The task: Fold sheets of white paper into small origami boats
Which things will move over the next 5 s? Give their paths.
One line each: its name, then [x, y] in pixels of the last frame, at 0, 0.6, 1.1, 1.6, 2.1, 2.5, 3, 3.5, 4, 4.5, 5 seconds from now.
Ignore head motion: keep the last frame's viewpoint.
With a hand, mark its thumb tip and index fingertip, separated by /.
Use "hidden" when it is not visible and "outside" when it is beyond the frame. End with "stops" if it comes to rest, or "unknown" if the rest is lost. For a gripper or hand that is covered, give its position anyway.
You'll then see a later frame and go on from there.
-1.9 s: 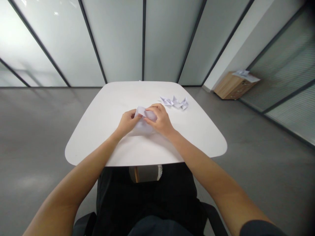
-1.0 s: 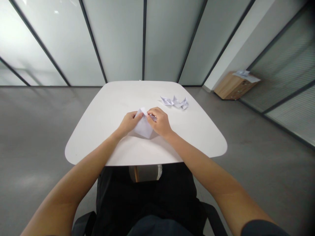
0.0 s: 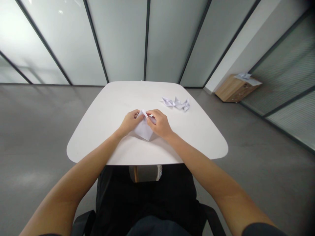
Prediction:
white folded paper sheet: [145, 128] [145, 128] [146, 130] [146, 131] [147, 133] [148, 133] [148, 131] [150, 125] [151, 119] [150, 122] [150, 128]
left hand: [145, 116]/[144, 117] [145, 116]/[147, 119] [147, 117]/[148, 120] [147, 116]/[146, 121] [148, 118]/[145, 125] [149, 120]/[145, 126] [147, 121]/[143, 124] [146, 120]/[142, 125] [146, 117]/[145, 119] [145, 117]/[140, 120] [149, 128]/[152, 123]
right hand: [148, 118]/[145, 116] [149, 116]/[144, 112] [148, 118]/[146, 114] [147, 118]/[147, 117] [147, 119]/[149, 120] [148, 118]/[149, 119] [148, 117]/[150, 122] [153, 113]/[154, 118] [158, 108]/[158, 115] [155, 111]/[155, 117] [151, 117]/[154, 117]

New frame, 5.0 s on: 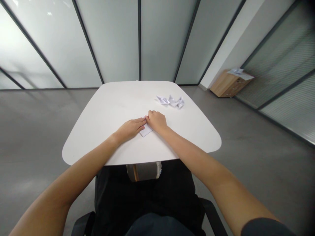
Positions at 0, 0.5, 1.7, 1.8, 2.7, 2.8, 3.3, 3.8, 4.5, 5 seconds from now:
left hand: [144, 127]/[148, 122] [144, 133]/[147, 123] [145, 134]/[146, 122] [145, 134]/[146, 122] [145, 135]/[146, 123] [145, 136]/[146, 123] [136, 140]/[137, 123] [139, 149]/[143, 131] [139, 148]/[145, 134] [138, 132]/[141, 122]
right hand: [146, 116]/[149, 116] [149, 114]/[150, 113] [142, 129]/[143, 113] [143, 131]/[144, 114] [149, 147]/[150, 128] [148, 148]/[149, 129] [149, 151]/[145, 133] unknown

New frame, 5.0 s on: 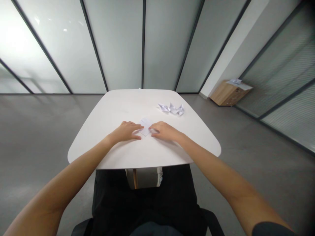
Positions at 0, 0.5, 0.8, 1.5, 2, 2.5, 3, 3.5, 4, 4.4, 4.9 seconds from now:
left hand: [141, 137]/[143, 127] [140, 129]/[140, 127] [139, 125]/[139, 126] [138, 127]/[140, 122] [135, 126]/[139, 125] [135, 129]/[139, 126] [135, 128]/[137, 129] [135, 129]/[137, 129] [134, 130]/[137, 131] [135, 131]/[142, 127] [138, 136]/[146, 135]
right hand: [152, 134]/[149, 130] [151, 129]/[148, 123] [149, 124]/[149, 121] [153, 126]/[151, 124] [154, 126]/[152, 126] [155, 125]/[152, 126] [156, 129]/[152, 128] [157, 129]/[154, 129] stops

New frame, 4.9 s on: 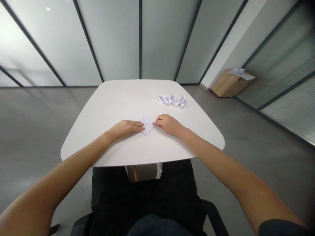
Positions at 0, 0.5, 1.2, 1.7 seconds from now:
right hand: [158, 123]/[153, 125] [148, 141]/[144, 130] [148, 141]/[145, 132] [149, 137]/[146, 132]

